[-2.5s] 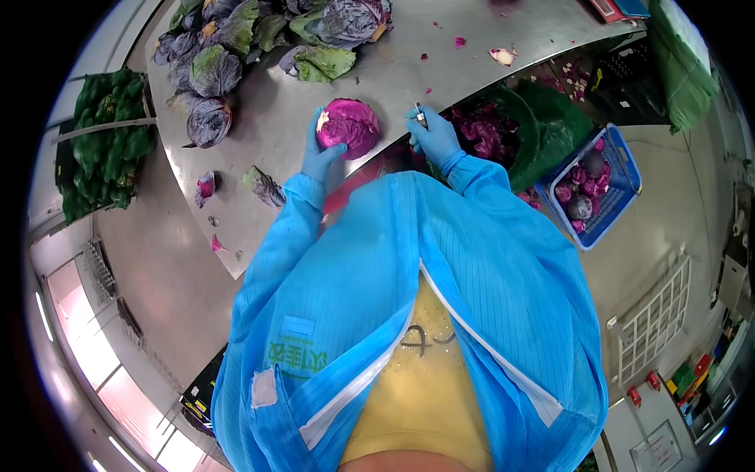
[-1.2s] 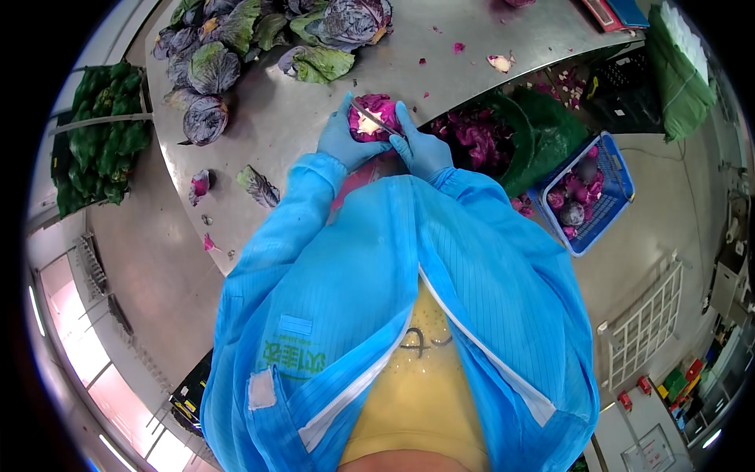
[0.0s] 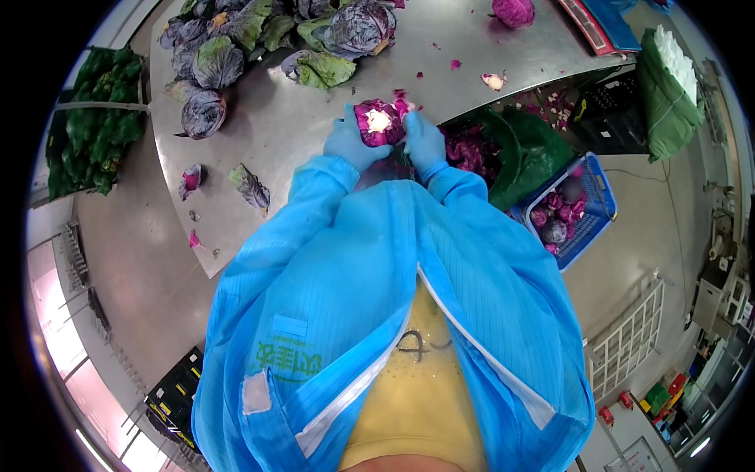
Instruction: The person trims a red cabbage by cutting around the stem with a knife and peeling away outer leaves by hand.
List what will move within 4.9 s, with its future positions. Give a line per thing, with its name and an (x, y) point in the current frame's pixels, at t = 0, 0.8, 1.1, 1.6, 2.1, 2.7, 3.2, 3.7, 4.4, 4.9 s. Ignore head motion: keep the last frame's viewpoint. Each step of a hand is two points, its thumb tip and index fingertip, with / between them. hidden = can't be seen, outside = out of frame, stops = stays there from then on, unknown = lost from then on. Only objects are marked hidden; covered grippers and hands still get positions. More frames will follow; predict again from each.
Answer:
peeled red cabbage head: (379, 123) (374, 130) (373, 132) (373, 132) (368, 135) (354, 142) (356, 144) (359, 144) (350, 145) (347, 145)
curved trimming knife: hidden (435, 119) (393, 121) hidden hidden (421, 110) (348, 105) (338, 126) (451, 94) (371, 100)
squarish purple leaf piece: (403, 107) (420, 115) (424, 121) (424, 121) (436, 114) (450, 106) (467, 99) stops
right hand: (407, 114)/(406, 110) (424, 118)/(440, 112) (397, 126)/(404, 115) (394, 122)/(401, 109) (407, 108)/(407, 115) (400, 118)/(426, 96) (361, 123)/(366, 110) (369, 131)/(368, 113) (424, 115)/(445, 106) (373, 121)/(380, 121)

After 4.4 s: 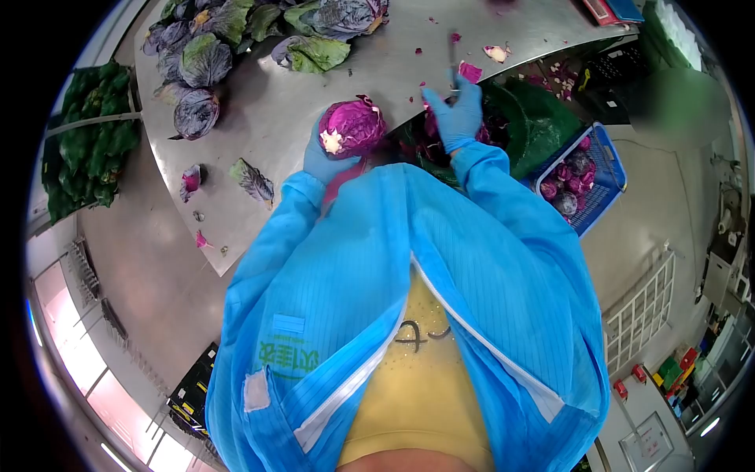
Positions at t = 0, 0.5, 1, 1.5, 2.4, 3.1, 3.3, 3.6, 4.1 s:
peeled red cabbage head: (352, 129) (348, 128) (342, 122) (340, 123) (359, 101) (363, 99) (366, 98) (371, 95) (379, 90)
curved trimming knife: (453, 68) (370, 81) (434, 103) (381, 97) (391, 91) (371, 87) (372, 84) (379, 81) (383, 75)
left hand: (359, 157)/(335, 113) (357, 157)/(332, 114) (347, 146)/(324, 116) (347, 146)/(327, 116) (355, 142)/(305, 100) (377, 128)/(341, 81) (382, 125)/(342, 79) (389, 120)/(345, 75) (397, 115)/(352, 71)
right hand: (427, 92)/(448, 81) (373, 103)/(380, 102) (413, 109)/(428, 96) (364, 110)/(369, 102) (377, 98)/(379, 76) (384, 105)/(387, 83) (385, 103)/(387, 82) (388, 96)/(391, 79) (396, 86)/(397, 79)

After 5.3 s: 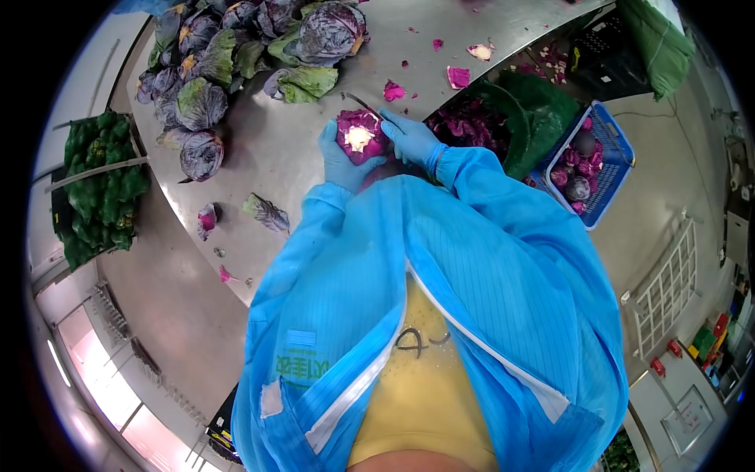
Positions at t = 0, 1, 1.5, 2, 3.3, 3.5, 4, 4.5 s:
peeled red cabbage head: (362, 136) (361, 143) (353, 138) (361, 142) (362, 151) (363, 148) (376, 146) (369, 142)
curved trimming knife: (366, 107) (379, 104) (387, 99) (369, 108) (362, 112) (388, 129) (383, 114) (379, 101)
left hand: (383, 157)/(339, 119) (384, 168)/(338, 130) (375, 150)/(325, 131) (379, 166)/(338, 126) (377, 180)/(339, 130) (378, 176)/(341, 128) (386, 167)/(350, 119) (381, 169)/(351, 117)
right hand: (381, 124)/(385, 113) (373, 113)/(383, 109) (381, 118)/(393, 98) (364, 139)/(367, 114) (372, 147)/(369, 128) (387, 157)/(379, 141) (367, 142)/(376, 118) (380, 144)/(386, 139)

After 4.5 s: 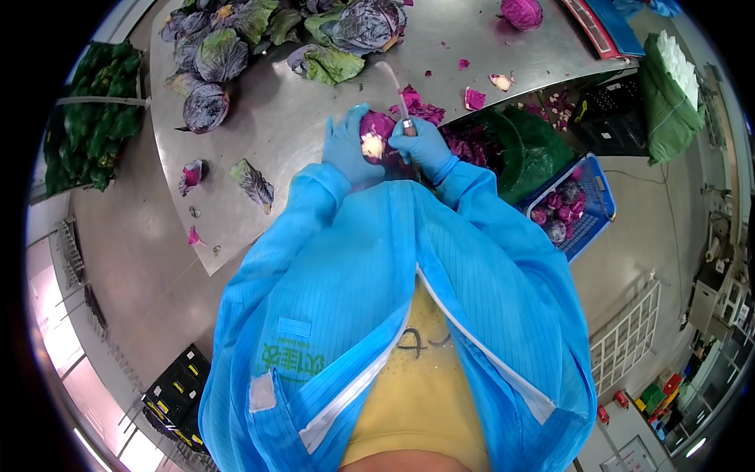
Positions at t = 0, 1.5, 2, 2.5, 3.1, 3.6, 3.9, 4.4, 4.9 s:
peeled red cabbage head: (377, 137) (380, 135) (386, 134) (372, 135) (353, 147) (349, 148) (357, 142) (360, 136) (346, 138)
curved trimming knife: (400, 100) (365, 134) (378, 165) (418, 96) (377, 114) (399, 125) (399, 115) (407, 108) (460, 108)
left hand: (381, 165)/(368, 108) (371, 160)/(376, 102) (382, 147)/(387, 104) (369, 165)/(364, 105) (360, 163)/(335, 118) (356, 158)/(328, 132) (365, 159)/(334, 124) (373, 163)/(329, 116) (320, 138)/(324, 127)
right hand: (389, 141)/(396, 138) (396, 129)/(381, 115) (405, 134)/(402, 126) (403, 118)/(408, 109) (372, 139)/(375, 131) (387, 129)/(396, 129) (390, 126)/(397, 124) (384, 141)/(401, 125) (435, 115)/(450, 112)

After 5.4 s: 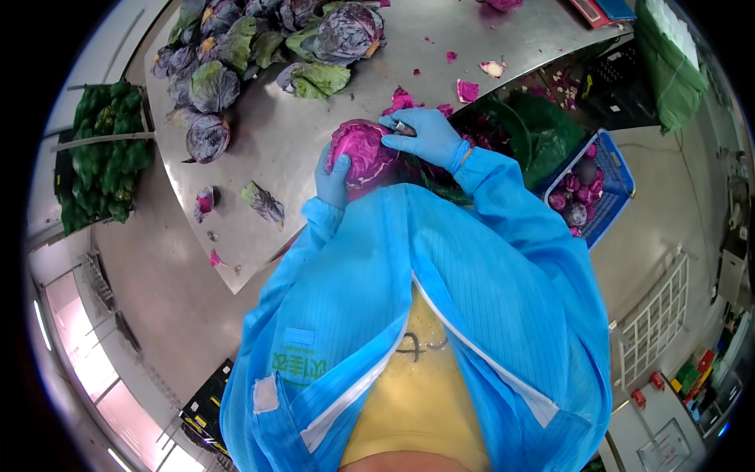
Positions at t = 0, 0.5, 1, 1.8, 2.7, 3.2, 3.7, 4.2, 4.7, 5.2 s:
peeled red cabbage head: (361, 155) (368, 151) (378, 153) (367, 145) (356, 141) (331, 138) (356, 143) (350, 150) (361, 154) (367, 136)
curved trimming knife: (393, 126) (423, 107) (393, 109) (412, 93) (394, 108) (433, 108) (356, 120) (394, 156) (354, 138) (399, 123)
left hand: (343, 155)/(340, 138) (347, 152)/(346, 135) (368, 160)/(361, 127) (328, 129)/(370, 123) (315, 133)/(351, 123) (297, 138)/(329, 125) (326, 135)/(355, 131) (318, 141)/(352, 139) (331, 143)/(359, 142) (391, 158)/(341, 127)
right hand: (385, 144)/(388, 122) (416, 108)/(420, 107) (386, 128)/(385, 106) (403, 135)/(402, 125) (386, 137)/(394, 125) (417, 137)/(424, 130) (363, 161)/(363, 126) (387, 175)/(385, 160) (374, 168)/(358, 130) (384, 144)/(385, 112)

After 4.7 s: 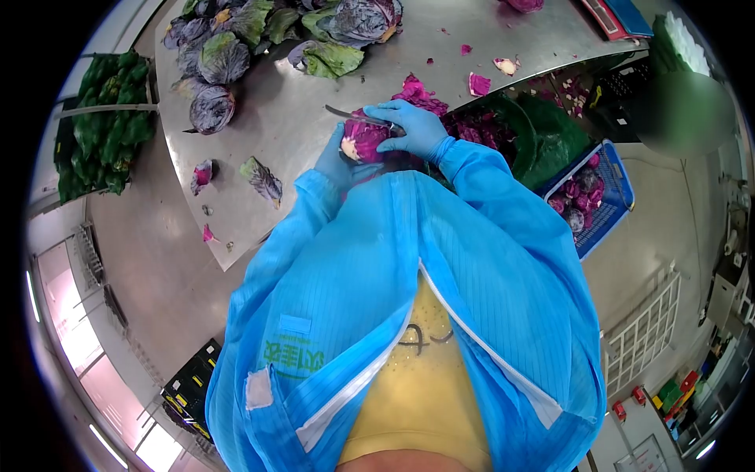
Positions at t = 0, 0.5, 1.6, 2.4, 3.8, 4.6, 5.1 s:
peeled red cabbage head: (367, 137) (375, 119) (376, 112) (371, 114) (379, 117) (389, 124) (392, 125)
curved trimming knife: (362, 118) (409, 109) (389, 99) (388, 93) (427, 95) (428, 96) (396, 90)
left hand: (338, 122)/(365, 125) (397, 143)/(349, 107) (392, 130)/(359, 96) (381, 124)/(353, 98) (392, 144)/(359, 96) (398, 149)/(362, 96) (399, 144)/(375, 94)
right hand: (380, 151)/(367, 111) (392, 127)/(395, 96) (404, 113)/(408, 106) (397, 111)/(400, 101) (410, 108)/(421, 90) (412, 125)/(418, 123) (391, 124)/(401, 105)

